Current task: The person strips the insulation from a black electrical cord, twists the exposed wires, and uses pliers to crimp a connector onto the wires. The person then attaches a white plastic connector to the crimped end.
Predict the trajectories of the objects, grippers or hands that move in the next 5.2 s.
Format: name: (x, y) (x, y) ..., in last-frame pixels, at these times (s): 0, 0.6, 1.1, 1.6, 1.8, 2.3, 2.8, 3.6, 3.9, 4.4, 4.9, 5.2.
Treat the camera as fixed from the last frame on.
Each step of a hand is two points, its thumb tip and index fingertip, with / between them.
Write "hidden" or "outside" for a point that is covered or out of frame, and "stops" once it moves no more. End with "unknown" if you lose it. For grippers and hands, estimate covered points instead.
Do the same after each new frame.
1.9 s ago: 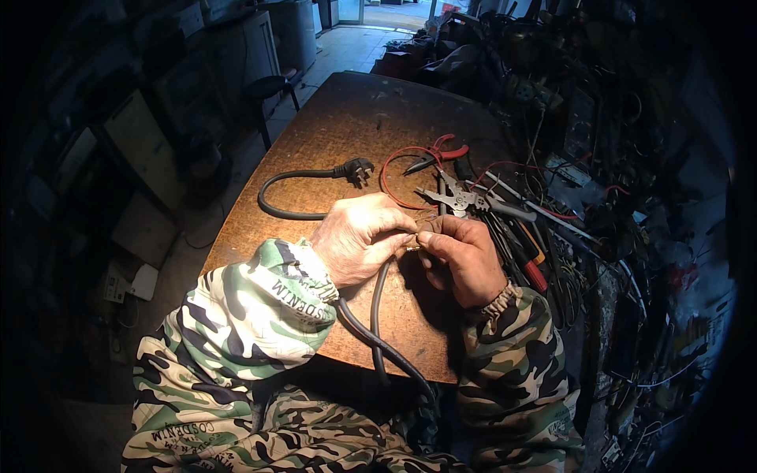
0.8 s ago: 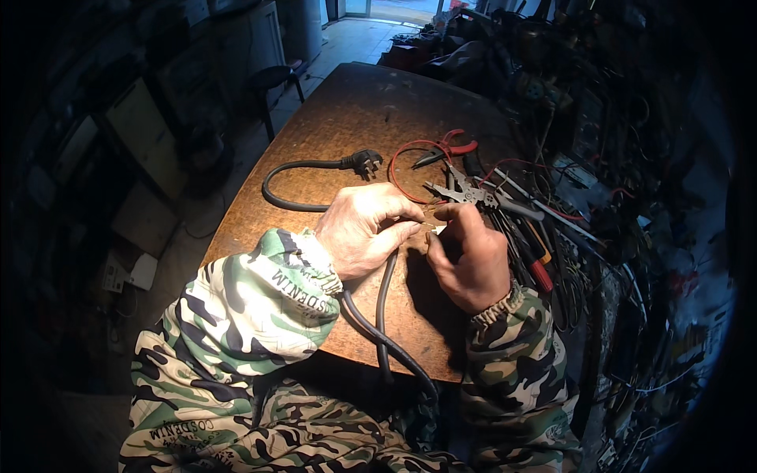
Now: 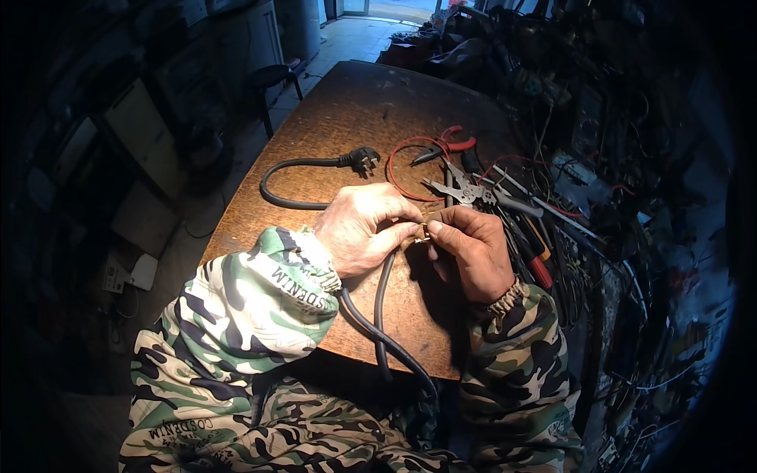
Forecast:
left hand: (412, 228)/(416, 219) (409, 218)/(410, 210) (395, 222)/(407, 203) (402, 222)/(408, 208) (406, 219)/(409, 209) (407, 218)/(407, 217) stops
right hand: (435, 223)/(425, 232) (449, 211)/(441, 215) (446, 216)/(435, 212) (441, 216)/(431, 213) (440, 218)/(429, 213) (437, 220)/(429, 214) (438, 219)/(429, 214) (436, 221)/(426, 210) (462, 206)/(453, 196) (457, 215)/(455, 203) (449, 231)/(447, 213) (440, 229)/(440, 209)

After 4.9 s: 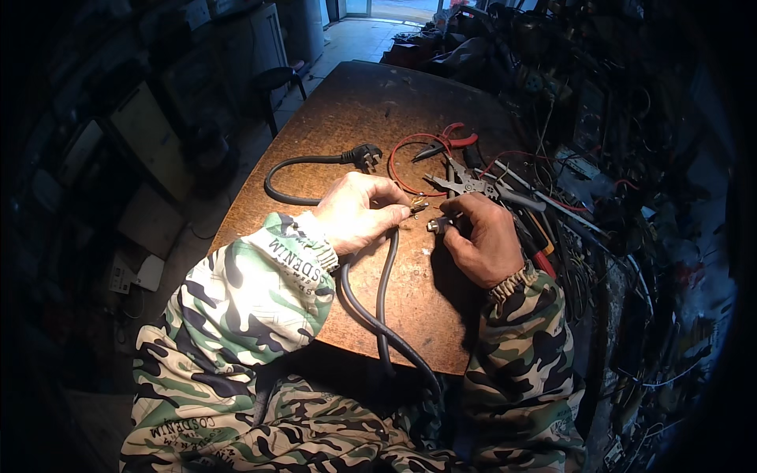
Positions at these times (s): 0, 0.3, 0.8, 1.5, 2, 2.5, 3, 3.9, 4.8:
left hand: (405, 212)/(404, 210) (408, 215)/(408, 213) (412, 223)/(413, 223) (409, 226)/(411, 222) (409, 227)/(411, 219) (406, 227)/(408, 221) (407, 224)/(406, 220) (406, 218)/(405, 214) (411, 228)/(413, 221)
right hand: (451, 225)/(448, 208) (442, 223)/(441, 203) (431, 223)/(430, 211) (431, 223)/(429, 216) (429, 223)/(427, 214) (430, 228)/(427, 211) (434, 224)/(430, 210) (480, 207)/(486, 202) (437, 225)/(431, 214)

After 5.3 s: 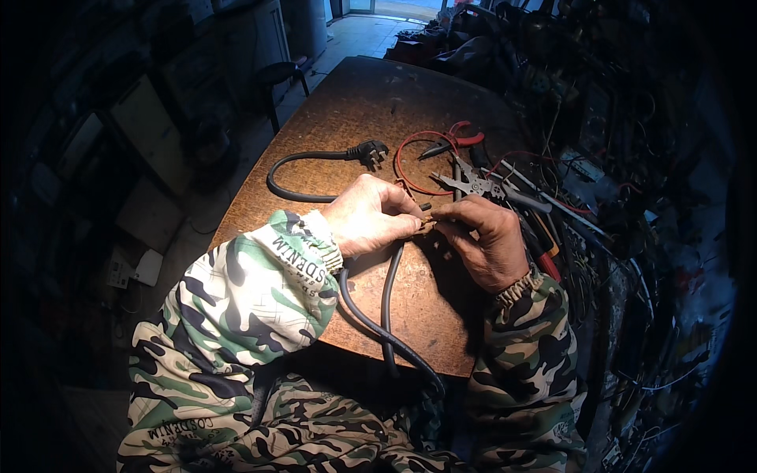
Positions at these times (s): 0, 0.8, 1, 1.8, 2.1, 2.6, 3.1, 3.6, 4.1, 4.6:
black power cord with plug: (355, 309) (353, 309) (353, 308) (359, 299) (364, 296) stops
grey-handled wire stripper pliers: (480, 186) (480, 186) (480, 186) (476, 192) (513, 166) (477, 190) (469, 198) (476, 198) (473, 200) (465, 200)
left hand: (418, 226)/(418, 220) (417, 226)/(417, 221) (413, 221)/(414, 216) (409, 195)/(411, 193) (401, 178)/(406, 177) (392, 166)/(398, 163) (397, 173)/(405, 170) (398, 173)/(406, 171) (397, 175)/(405, 168) (393, 170)/(400, 163)

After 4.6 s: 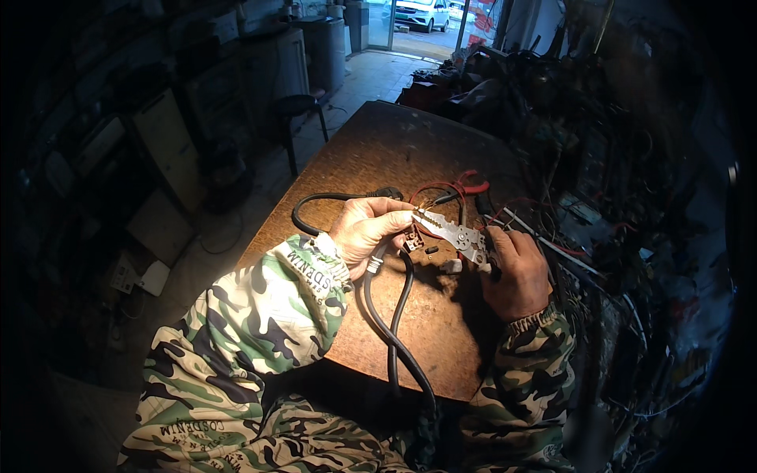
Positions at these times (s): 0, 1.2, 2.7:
grey-handled wire stripper pliers: (468, 242) (452, 252) (457, 245)
left hand: (407, 214)/(413, 208) (400, 204)/(402, 196) (399, 204)/(403, 203)
right hand: (488, 262)/(493, 227) (462, 283)/(471, 247) (474, 268)/(480, 239)

